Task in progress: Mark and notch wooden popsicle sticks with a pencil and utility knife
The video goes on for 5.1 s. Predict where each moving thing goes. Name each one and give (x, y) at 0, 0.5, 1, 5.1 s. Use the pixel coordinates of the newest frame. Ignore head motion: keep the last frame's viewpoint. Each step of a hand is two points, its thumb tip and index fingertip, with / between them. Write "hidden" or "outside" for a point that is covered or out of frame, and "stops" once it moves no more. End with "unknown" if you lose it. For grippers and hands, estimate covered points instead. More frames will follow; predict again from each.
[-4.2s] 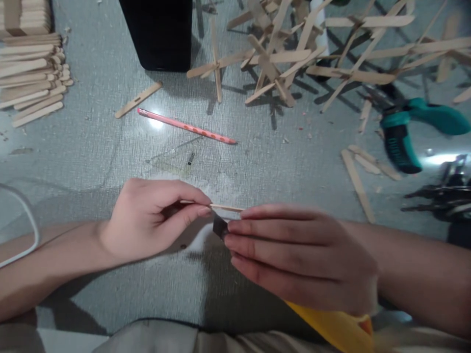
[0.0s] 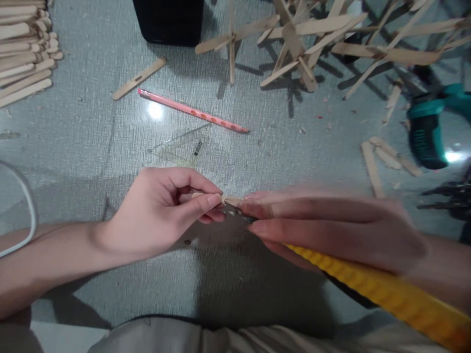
yellow and black utility knife: hidden (342, 315) (349, 273) (373, 270)
wooden popsicle stick: (222, 200) (228, 210) (224, 198) (211, 193)
left hand: (225, 199)/(224, 205) (223, 215)/(224, 217) (220, 198)/(223, 204) (204, 214)/(212, 207)

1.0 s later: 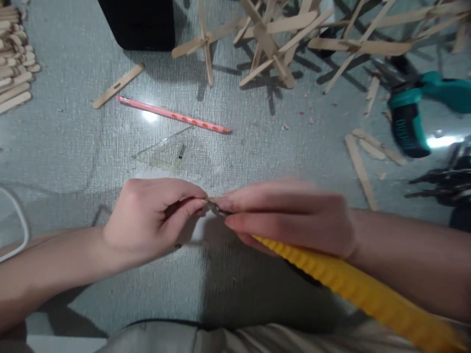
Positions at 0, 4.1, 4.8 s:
yellow and black utility knife: (324, 272) (343, 269) (300, 230)
wooden popsicle stick: (208, 201) (197, 197) (200, 194)
left hand: (203, 202)/(207, 207) (191, 218)/(199, 211) (199, 211)/(221, 170)
right hand: (238, 231)/(230, 236) (247, 228)/(241, 232) (223, 209)/(213, 213)

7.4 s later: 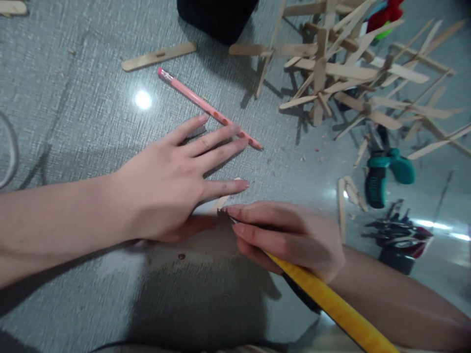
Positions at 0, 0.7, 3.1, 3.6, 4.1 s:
yellow and black utility knife: (302, 285) (299, 285) (313, 276) (301, 287) (341, 267)
right hand: (237, 234)/(234, 245) (235, 235)/(230, 246) (227, 220)/(243, 251) (229, 225)/(240, 258) (248, 224)/(247, 221)

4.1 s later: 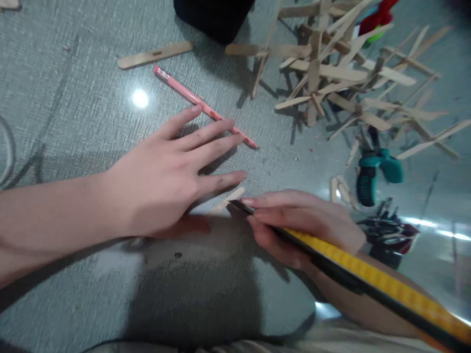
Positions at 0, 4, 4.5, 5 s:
yellow and black utility knife: (331, 263) (323, 288) (353, 271) (340, 272)
wooden popsicle stick: (222, 205) (211, 214) (212, 216) (212, 220)
left hand: (216, 212)/(235, 182) (204, 202)/(186, 209) (207, 203)/(200, 213) (202, 203)/(195, 215)
right hand: (243, 223)/(242, 220) (240, 241)/(232, 238) (257, 227)/(261, 233) (246, 235)/(240, 241)

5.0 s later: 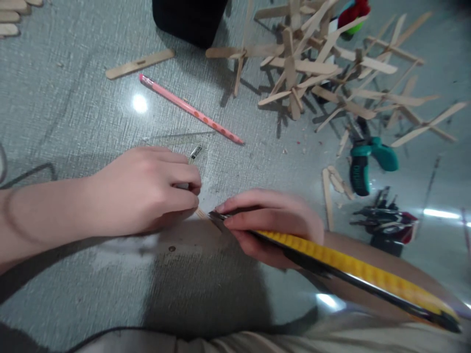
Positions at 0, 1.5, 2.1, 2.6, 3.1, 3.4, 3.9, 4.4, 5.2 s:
yellow and black utility knife: (313, 254) (296, 264) (283, 272) (294, 268) (306, 264) (313, 261) (317, 269) (315, 262) (294, 255)
left hand: (190, 198)/(187, 210) (183, 218)/(169, 227) (170, 227)/(159, 239) (165, 221)/(158, 231) (180, 234)/(196, 212) (191, 242)/(197, 207) (195, 244)/(196, 208) (196, 240)/(198, 202) (194, 238)/(198, 201)
right hand: (232, 227)/(224, 232) (226, 234)/(215, 229) (221, 235)/(209, 231) unknown

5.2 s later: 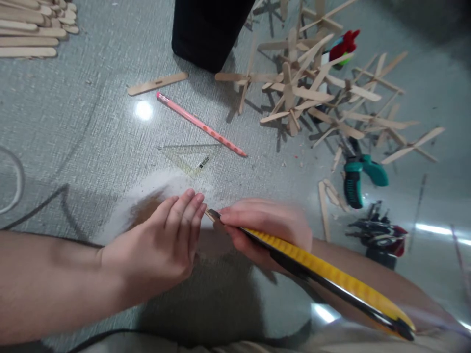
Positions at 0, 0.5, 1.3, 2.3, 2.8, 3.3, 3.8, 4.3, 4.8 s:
yellow and black utility knife: (296, 260) (285, 274) (288, 273) (281, 271) (287, 270) (289, 267) (285, 264) (287, 268) (290, 261)
left hand: (200, 242)/(205, 207) (195, 238)/(203, 208) (192, 236)/(201, 206) (193, 238)/(202, 209) (194, 237)/(202, 208) (194, 234)/(200, 210) stops
right hand: (228, 226)/(220, 229) (224, 234)/(216, 238) (227, 237)/(222, 246) (224, 233)/(221, 241) (232, 236)/(224, 242) (232, 232)/(224, 233) (227, 231)/(219, 236) (231, 237)/(219, 237) (229, 230)/(222, 231)

